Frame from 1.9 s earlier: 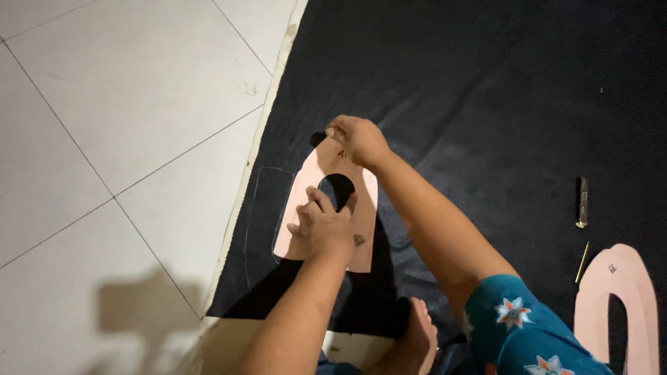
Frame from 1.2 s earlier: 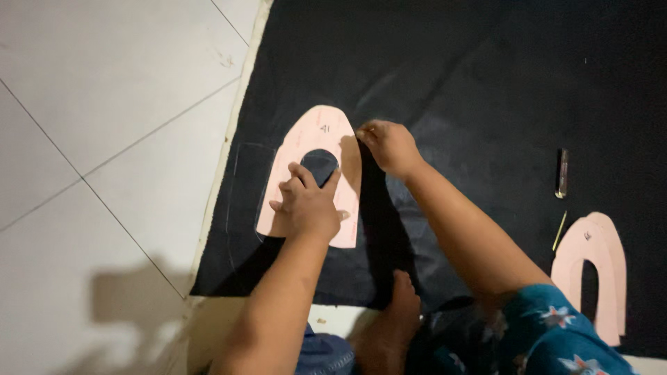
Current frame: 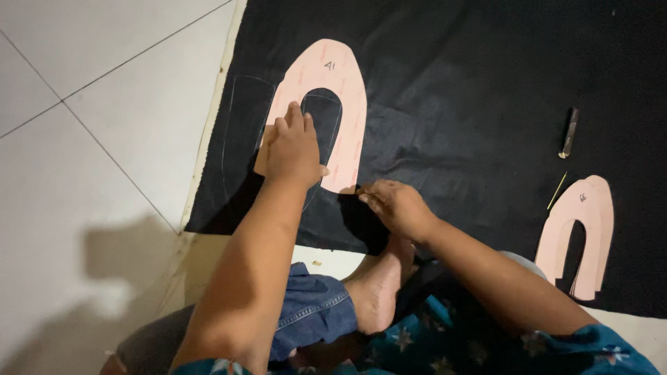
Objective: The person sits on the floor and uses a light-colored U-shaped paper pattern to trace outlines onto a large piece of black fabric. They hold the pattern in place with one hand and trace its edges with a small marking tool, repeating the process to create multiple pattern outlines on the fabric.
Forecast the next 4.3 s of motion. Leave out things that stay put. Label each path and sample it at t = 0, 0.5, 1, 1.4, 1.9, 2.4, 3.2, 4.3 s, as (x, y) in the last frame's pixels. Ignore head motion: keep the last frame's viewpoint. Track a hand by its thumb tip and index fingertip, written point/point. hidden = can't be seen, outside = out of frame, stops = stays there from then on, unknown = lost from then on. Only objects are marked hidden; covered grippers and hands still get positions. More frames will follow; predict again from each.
thin yellow marking pen: (362, 191) (354, 192) (338, 190) (331, 184) (341, 150) (341, 173) (326, 78) (304, 146)
left hand: (324, 174)/(306, 113) (324, 175)/(301, 119) (323, 174)/(303, 119) (289, 150)/(305, 120) (290, 151)/(295, 132) (290, 147)/(296, 133) (288, 150)/(295, 138) (287, 147)/(292, 144)
right hand: (364, 197)/(364, 189) (359, 202)/(358, 194) (344, 199)/(340, 191) (336, 191)/(333, 184) (339, 148)/(340, 143) (339, 174)/(337, 166) (317, 74)/(320, 72) (303, 155)/(301, 146)

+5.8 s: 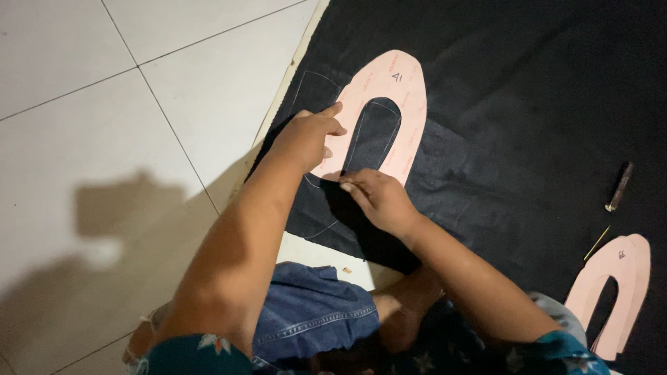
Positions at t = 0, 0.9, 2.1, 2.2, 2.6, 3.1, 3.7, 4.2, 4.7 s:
pink U-shaped paper pattern marked 41: (390, 84) (390, 84) (487, 108) (512, 107) (448, 204) (479, 206) (485, 227) (408, 236) (404, 237)
thin yellow marking pen: (345, 179) (319, 174) (514, 159) (531, 165) (539, 183) (549, 207) (561, 236) (466, 213) (462, 211)
left hand: (323, 152)/(340, 132) (322, 152)/(340, 133) (230, 203)/(227, 162) (222, 198)/(214, 167) (381, 89)/(385, 54) (340, 167)/(339, 134) (412, 123)/(415, 100) (362, 216)/(370, 171) (367, 222)/(375, 183)
right hand: (346, 189)/(345, 182) (323, 187)/(318, 177) (495, 164)/(491, 164) (514, 161)/(509, 161) (506, 182)/(500, 164) (535, 179)/(543, 172) (531, 219)/(524, 215) (444, 216)/(450, 219) (443, 222)/(449, 221)

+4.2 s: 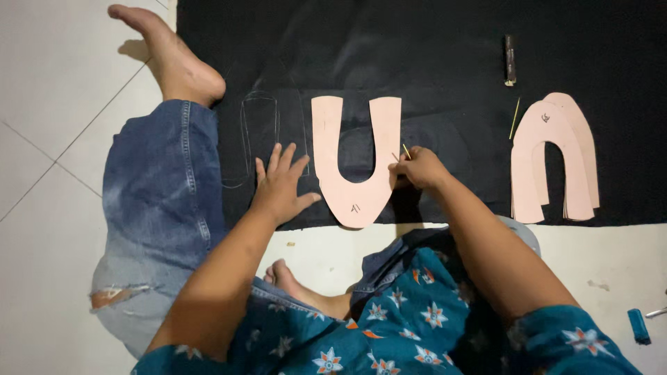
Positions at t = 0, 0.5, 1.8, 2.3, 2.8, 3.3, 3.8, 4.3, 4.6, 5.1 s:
thin yellow marking pen: (406, 152) (404, 153) (400, 153) (399, 150) (399, 152) (398, 153) (396, 154) (398, 153) (402, 146) (319, 155)
left hand: (316, 199)/(304, 158) (321, 201)/(311, 165) (320, 199)/(309, 153) (322, 200)/(309, 153) (322, 200)/(309, 153) (322, 200)/(308, 153) (321, 200)/(308, 154) (325, 200)/(311, 152) (324, 193)/(324, 170) (357, 201)/(353, 185)
right hand: (388, 165)/(397, 165) (391, 170)/(399, 167) (390, 168)/(398, 167) (391, 162)/(400, 158) (392, 167)/(397, 162) (392, 168)/(398, 162) (392, 167)/(398, 161) (393, 168)/(400, 164) (389, 159)/(402, 154) (320, 160)/(317, 157)

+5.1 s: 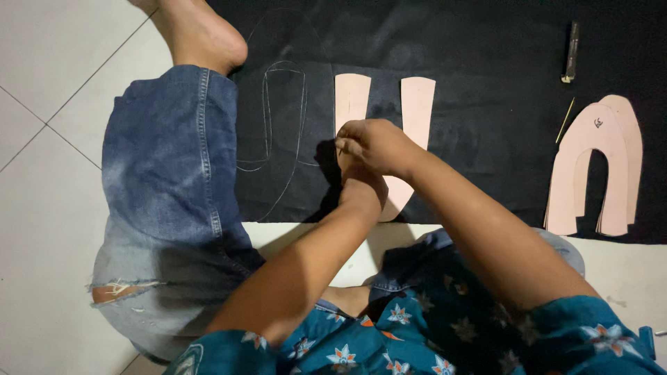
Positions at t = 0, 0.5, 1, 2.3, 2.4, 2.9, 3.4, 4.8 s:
thin yellow marking pen: (342, 139) (336, 138) (339, 96) (375, 77) (378, 79) (370, 116) (379, 176) (403, 107)
left hand: (373, 188)/(369, 170) (372, 189)/(367, 175) (359, 173)/(348, 161) (351, 187)/(355, 115) (351, 188)/(354, 114) (349, 189)/(357, 115) (352, 188)/(357, 114) (361, 172)/(392, 138)
right hand: (342, 144)/(339, 140) (337, 143)/(335, 141) (337, 100)/(335, 97) (374, 79)/(373, 76) (377, 82)/(376, 79) (368, 120)/(367, 115) (386, 184)/(379, 177) (400, 108)/(400, 108)

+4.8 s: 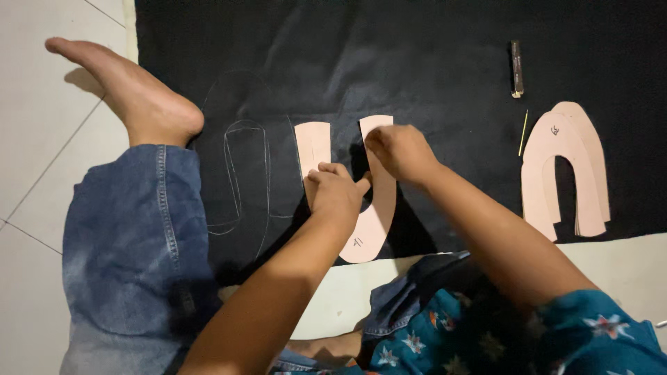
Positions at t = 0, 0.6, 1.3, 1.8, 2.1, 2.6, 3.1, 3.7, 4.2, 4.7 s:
thin yellow marking pen: (371, 140) (367, 115) (400, 115) (400, 159) (398, 178) (389, 227) (376, 246) (346, 247) (354, 249) (367, 247)
left hand: (341, 207)/(366, 168) (339, 210)/(362, 171) (316, 188)/(368, 176) (325, 199)/(372, 174) (332, 214)/(376, 189) (321, 208)/(365, 198) (330, 223)/(368, 197) (345, 234)/(334, 162) (348, 244)/(336, 167) (342, 230)/(339, 163)
right hand: (368, 141)/(369, 140) (363, 118)/(365, 113) (400, 116)/(397, 111) (401, 165)/(396, 158) (400, 185)/(393, 178) (396, 238)/(384, 228) (384, 265)/(370, 255) (357, 264)/(342, 256) (370, 268)/(355, 258) (376, 257)/(364, 248)

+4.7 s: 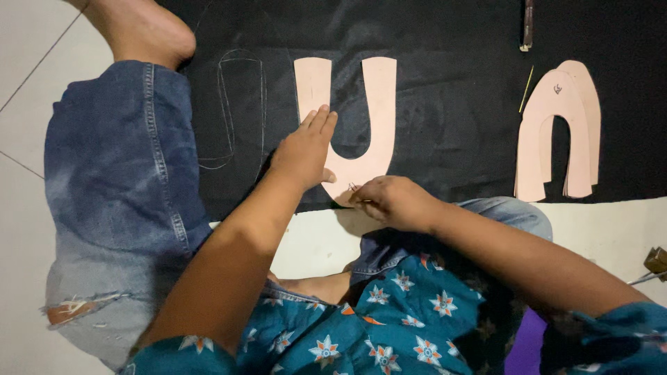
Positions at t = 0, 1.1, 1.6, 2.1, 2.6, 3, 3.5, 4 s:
pink U-shaped paper pattern marked 41: (351, 173) (351, 173) (351, 173) (351, 173) (351, 173) (351, 173) (351, 173) (367, 169)
thin yellow marking pen: (359, 199) (331, 179) (334, 186) (320, 145) (313, 135) (331, 85) (413, 119) (406, 107)
left hand: (335, 182)/(336, 112) (321, 160)/(329, 131) (316, 145)/(329, 133) (358, 167)/(348, 144) (354, 178)/(349, 165) (342, 179)/(324, 154) (326, 170)/(322, 144) (308, 120)/(308, 132)
right hand: (367, 209)/(356, 200) (334, 188)/(327, 183) (339, 195)/(332, 188) (326, 154)/(320, 149) (314, 144)/(314, 146) (329, 87)/(328, 87) (408, 127)/(399, 124) (393, 110)/(391, 117)

